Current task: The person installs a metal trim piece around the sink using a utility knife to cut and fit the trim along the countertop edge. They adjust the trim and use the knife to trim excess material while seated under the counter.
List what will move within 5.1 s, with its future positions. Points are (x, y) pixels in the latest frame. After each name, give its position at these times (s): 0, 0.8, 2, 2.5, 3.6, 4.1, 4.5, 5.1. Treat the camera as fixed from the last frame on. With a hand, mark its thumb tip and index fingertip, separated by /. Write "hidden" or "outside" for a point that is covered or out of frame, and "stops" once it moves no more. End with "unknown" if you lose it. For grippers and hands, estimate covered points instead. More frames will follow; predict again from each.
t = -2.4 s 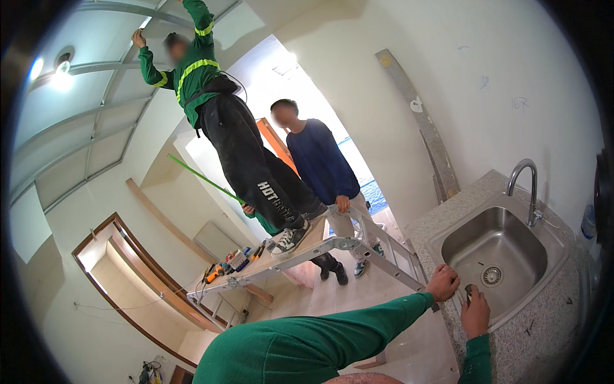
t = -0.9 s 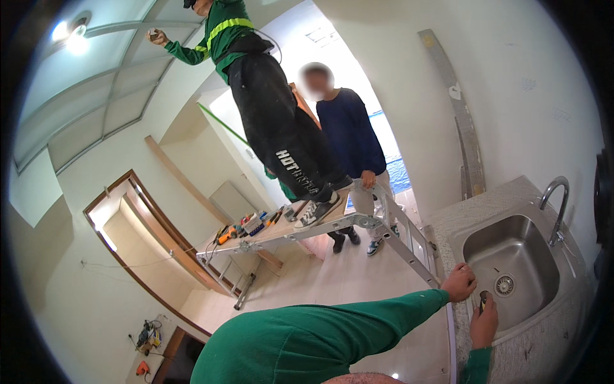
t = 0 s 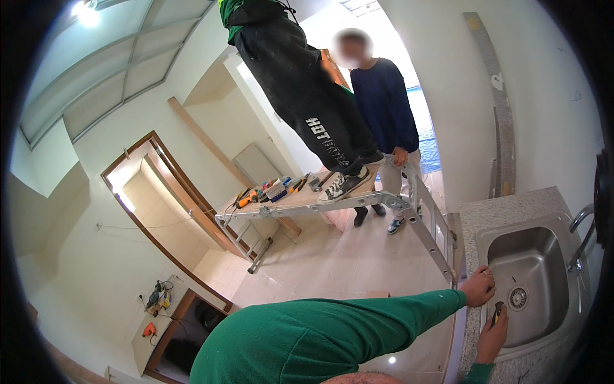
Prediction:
putty knife with black and yellow handle: (499, 305) (499, 307) (503, 308) (515, 305) outside (455, 368) (453, 372) (451, 383)
right hand: (492, 321)/(505, 306) (492, 321)/(505, 307) (495, 320)/(508, 308) (508, 316)/(519, 307) outside (443, 379)/(459, 374) outside/(456, 380) outside

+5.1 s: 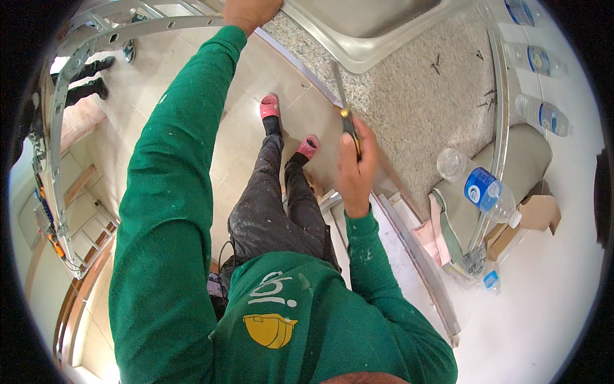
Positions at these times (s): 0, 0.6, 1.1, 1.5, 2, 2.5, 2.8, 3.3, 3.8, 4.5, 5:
putty knife with black and yellow handle: (345, 112) (330, 94) (348, 125) (350, 118) (358, 126) (338, 99) (337, 111) (337, 107) (339, 115) (332, 94) (311, 96)
left hand: outside outside outside outside outside (364, 120)/(370, 99) (363, 131)/(361, 117) (369, 125)/(350, 118) (362, 128)/(357, 112) (346, 79)/(344, 92) (332, 92)/(321, 98)
right hand: (346, 136)/(352, 119) (333, 124)/(342, 106) (346, 146)/(359, 126) (348, 140)/(360, 117) (351, 156)/(365, 135) (344, 138)/(354, 120) (331, 136)/(346, 118) (331, 133)/(345, 120) (329, 132)/(346, 112) (356, 115)/(373, 98) (309, 131)/(321, 105)

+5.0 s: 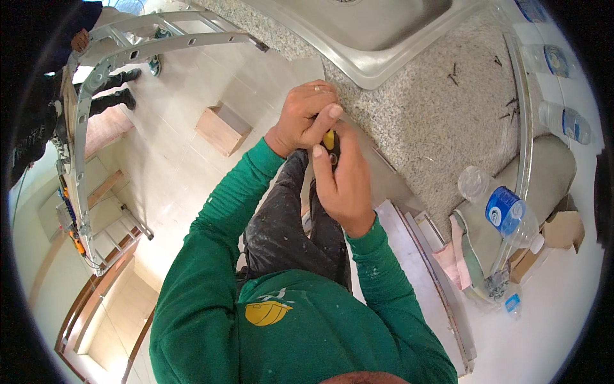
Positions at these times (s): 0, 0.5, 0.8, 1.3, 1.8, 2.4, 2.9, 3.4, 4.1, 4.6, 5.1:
putty knife with black and yellow handle: (321, 115) (311, 99) (286, 88) (268, 84) (271, 50) (276, 46) (276, 51) (279, 51) (289, 55) (293, 54) (294, 58)
left hand: (342, 110)/(332, 116) (335, 110)/(324, 109) (297, 90)/(292, 85) (265, 73)/(265, 82) (267, 40)/(251, 48) (241, 27)/(242, 29) (213, 29)/(225, 28) outside outside outside outside
right hand: (320, 151)/(332, 124) (313, 128)/(315, 115) (278, 116)/(292, 104) (240, 93)/(246, 95) (246, 46)/(243, 47) (218, 37)/(224, 19) (226, 39)/(231, 29) (239, 36)/(241, 30) (246, 38)/(251, 27) (252, 35)/(257, 26) (254, 39)/(258, 33)

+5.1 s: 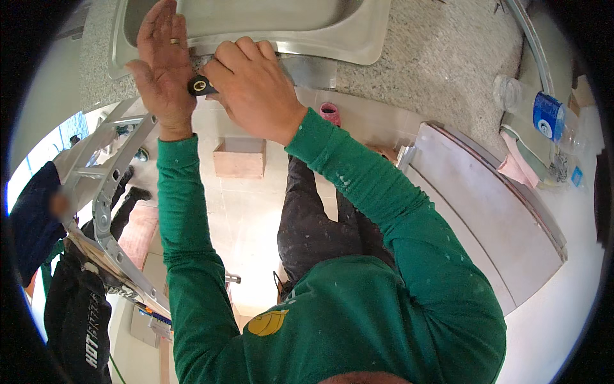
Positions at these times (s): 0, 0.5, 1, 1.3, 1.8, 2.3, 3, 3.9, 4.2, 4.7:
putty knife with black and yellow handle: (272, 76) (275, 73) (276, 77) (283, 89) (327, 111) (331, 119) (373, 139) (379, 89) (379, 94) (371, 98)
left hand: (103, 78)/(141, 7) (88, 84)/(112, 16) (154, 52)/(172, 9) (176, 85)/(178, 58) (274, 131)/(284, 121) (325, 134)/(322, 121) (297, 104)/(296, 87) (243, 65)/(236, 55) (243, 67)/(235, 56) (246, 66)/(239, 54)
right hand: (217, 87)/(215, 79) (220, 84)/(217, 74) (220, 92)/(219, 79) (232, 118)/(227, 109) (315, 161)/(305, 153) (333, 121)/(318, 126) (371, 143)/(364, 141) (394, 115)/(390, 91) (396, 123)/(386, 91) (389, 117)/(382, 91)

